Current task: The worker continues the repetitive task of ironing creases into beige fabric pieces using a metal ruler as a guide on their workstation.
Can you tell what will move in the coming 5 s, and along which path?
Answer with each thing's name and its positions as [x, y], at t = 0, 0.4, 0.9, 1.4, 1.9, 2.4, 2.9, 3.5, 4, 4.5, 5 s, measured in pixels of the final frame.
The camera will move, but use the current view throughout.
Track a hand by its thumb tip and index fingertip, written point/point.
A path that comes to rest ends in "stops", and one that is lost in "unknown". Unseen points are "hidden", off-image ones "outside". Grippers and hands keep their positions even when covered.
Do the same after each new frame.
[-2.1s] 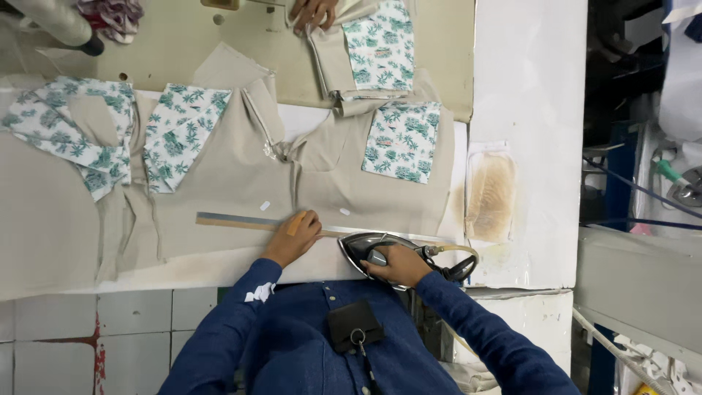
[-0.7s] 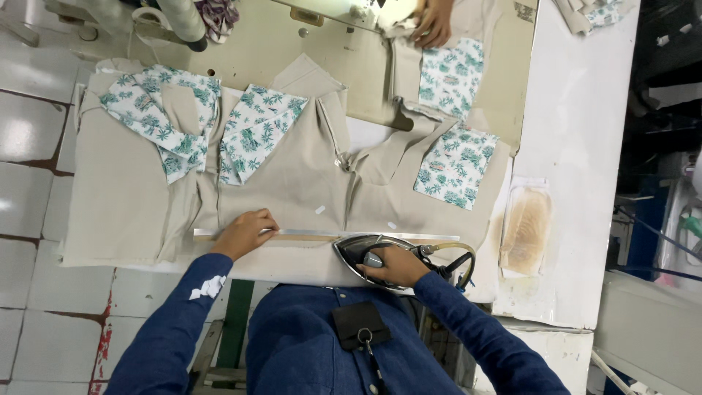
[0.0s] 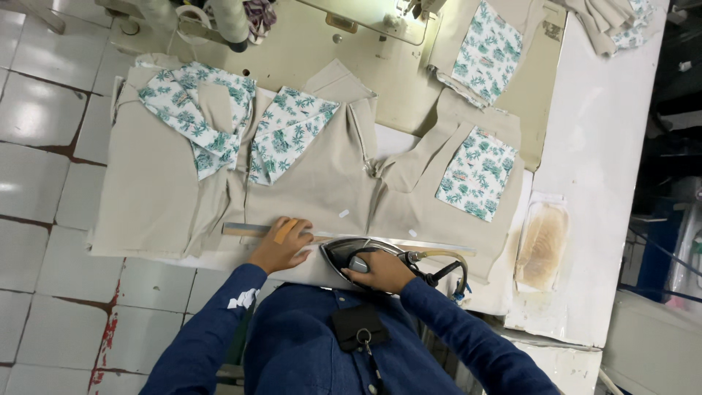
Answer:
black and steel steam iron: [362, 261] [346, 262] [322, 258] [301, 254] [282, 247] [314, 253] [529, 281] [554, 260] stops
long metal ruler: [347, 238] [347, 241] [347, 241] [346, 242] [346, 239] [363, 241] [354, 238] [374, 238] [367, 275] stops
left hand: [313, 256]/[310, 247] [306, 247]/[297, 248] [275, 245]/[263, 243] [251, 236]/[244, 241] [172, 273]/[171, 268] [243, 237]/[244, 232] [353, 240]/[349, 241] [373, 254]/[375, 243] [331, 263]/[329, 256] [340, 229]/[338, 213] [339, 228]/[336, 214]
right hand: [341, 279]/[355, 272] [322, 275]/[336, 267] [293, 274]/[311, 265] [273, 276]/[292, 260] [247, 266]/[270, 252] [284, 271]/[295, 245] [549, 255]/[542, 276] [447, 262]/[444, 237] [420, 266]/[420, 262] [406, 234]/[406, 239] [412, 231]/[411, 235]

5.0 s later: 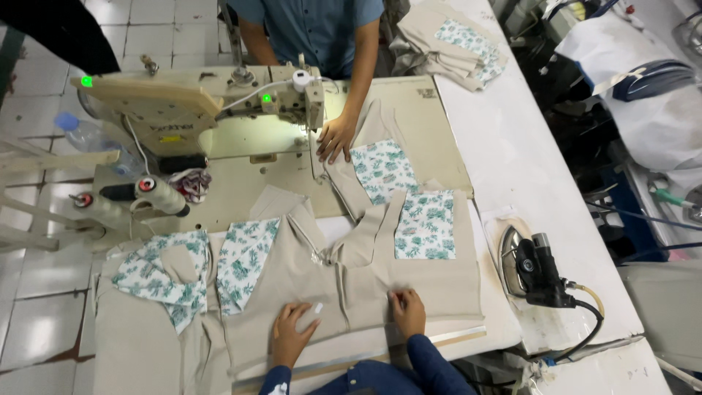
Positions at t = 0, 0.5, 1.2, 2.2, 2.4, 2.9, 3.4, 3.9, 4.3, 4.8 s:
beige shorts panels with floral pockets: [342, 283] [341, 285] [341, 275] [343, 279] [343, 280] [342, 261] [335, 256] [319, 293] [318, 289] [340, 276]
left hand: [321, 325]/[314, 313] [321, 329]/[312, 315] [319, 335]/[313, 313] [272, 240]/[270, 221] [268, 234]/[268, 229] [283, 215]/[282, 201] [241, 238]/[232, 240] [358, 355]/[359, 337] [332, 317]/[321, 304] [305, 324]/[296, 315]
right hand: [390, 299]/[392, 302] [398, 299]/[401, 302] [323, 326]/[322, 320] [396, 207]/[389, 188] [429, 207]/[424, 201] [401, 194]/[407, 181] [406, 234]/[396, 215] [373, 363]/[388, 332] [380, 295]/[396, 308] [522, 252]/[539, 257]

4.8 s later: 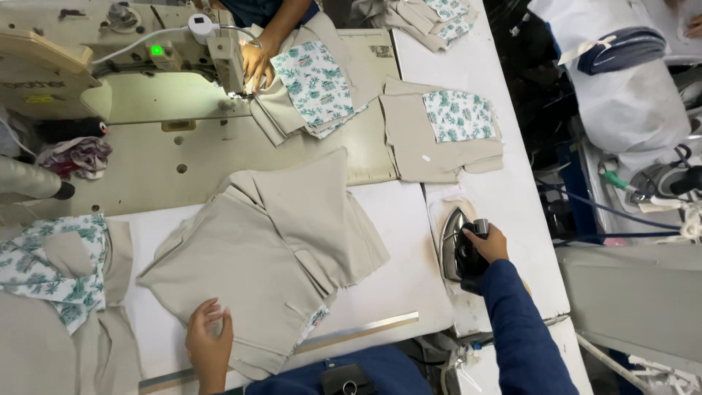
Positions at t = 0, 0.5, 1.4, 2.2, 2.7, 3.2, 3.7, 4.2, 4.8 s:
black and steel steam iron: [464, 250] [390, 262] [464, 257] [472, 257] stops
beige shorts panels with floral pockets: [269, 263] [259, 254] [237, 280] [319, 247] outside outside hidden hidden hidden
beige shorts panels with floral pockets: [60, 313] [60, 313] [60, 313] [60, 313] [60, 313] [60, 313] [60, 313] [71, 327] [301, 303]
left hand: [226, 317]/[216, 308] [233, 319]/[199, 339] [213, 339]/[163, 318] [258, 326]/[258, 310] [318, 308]/[321, 283] [225, 313]/[223, 293] outside outside [199, 359]/[195, 348]
right hand: [466, 235]/[482, 239] [378, 256]/[389, 259] [469, 228]/[478, 241] [351, 296]/[362, 282] outside outside [125, 372]/[125, 367] [171, 312]/[165, 311] [468, 320]/[473, 314]

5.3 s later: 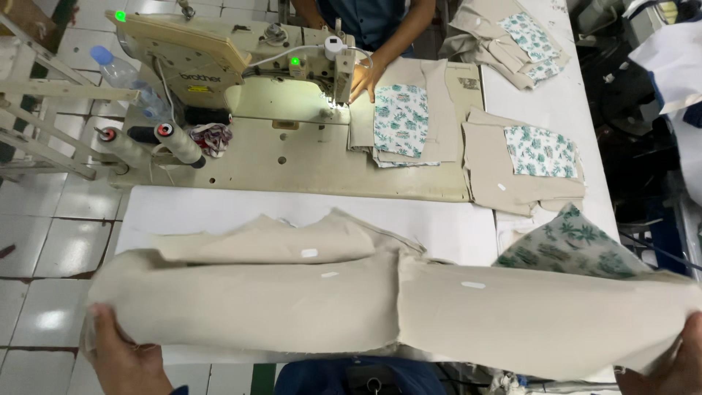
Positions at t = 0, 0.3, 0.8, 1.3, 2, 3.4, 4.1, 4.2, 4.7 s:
black and steel steam iron: [530, 292] [530, 292] [530, 292] [530, 292] [530, 292] [505, 348] [421, 344] stops
long metal ruler: [350, 343] [350, 343] [350, 343] [344, 346] [362, 307] [360, 307] [369, 311] stops
beige shorts panels with floral pockets: [395, 296] [366, 220] [350, 248] [348, 254] stops
left hand: [166, 324]/[98, 300] [141, 192]/[134, 199] [223, 305]/[216, 316] [316, 356]/[311, 341] [359, 319]/[354, 303] [449, 333]/[451, 333] [369, 327]/[368, 325] [360, 330]/[363, 326] [365, 321]/[364, 323]
right hand: [631, 324]/[652, 300] [588, 187]/[568, 180] [473, 293]/[478, 300] [409, 357]/[410, 345] [463, 334]/[457, 321] [500, 357]/[509, 357] [409, 361]/[422, 353] [407, 359]/[420, 353] [402, 355]/[413, 351]

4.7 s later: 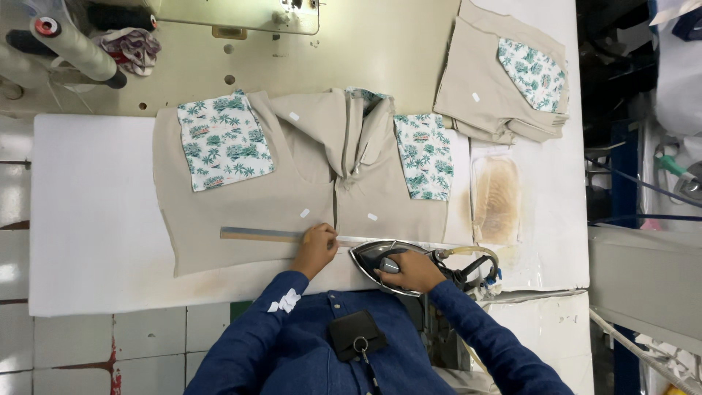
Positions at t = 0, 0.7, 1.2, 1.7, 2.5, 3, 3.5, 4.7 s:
black and steel steam iron: [392, 267] [355, 259] [324, 264] [309, 265] [256, 265] [219, 268] [185, 273] [494, 219]
long metal ruler: [344, 240] [343, 236] [345, 237] [347, 237] [323, 241] [315, 241] [321, 240] [317, 268]
left hand: [339, 248]/[338, 250] [307, 254]/[302, 252] [283, 260]/[277, 256] [263, 260]/[256, 260] [197, 265]/[191, 266] [184, 262]/[178, 263] [109, 282]/[102, 277] [303, 279]/[300, 270]
right hand: [377, 278]/[387, 273] [339, 280]/[354, 270] [309, 283]/[328, 275] [293, 282]/[310, 270] [236, 281]/[264, 271] [199, 293]/[227, 275] [158, 303]/[186, 282] [511, 189]/[510, 212]

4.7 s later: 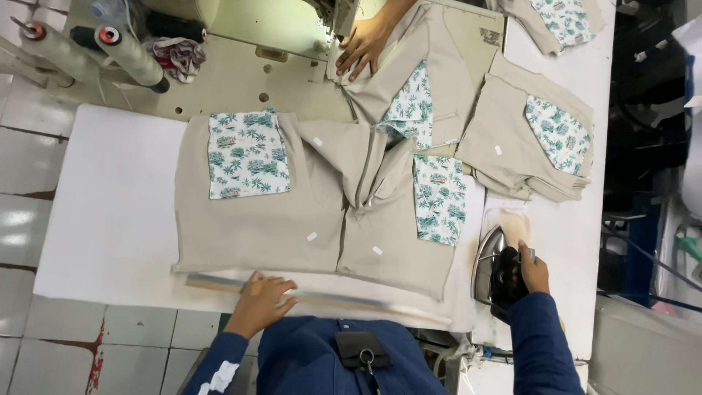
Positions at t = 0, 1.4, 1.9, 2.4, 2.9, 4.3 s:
long metal ruler: [316, 301] [289, 313] stops
beige shorts panels with floral pockets: [327, 206] [329, 224] [325, 230] [325, 233] [333, 223] [305, 258]
left hand: [300, 303]/[298, 294] [224, 298]/[221, 286] [216, 297]/[217, 285] [204, 276]/[210, 271] [311, 276]/[322, 284] [138, 219]/[115, 213]
right hand: [521, 247]/[517, 269] [295, 195]/[296, 192] [313, 220]/[342, 203] [332, 178]/[332, 173] [329, 277]/[309, 277] [482, 293]/[495, 303]

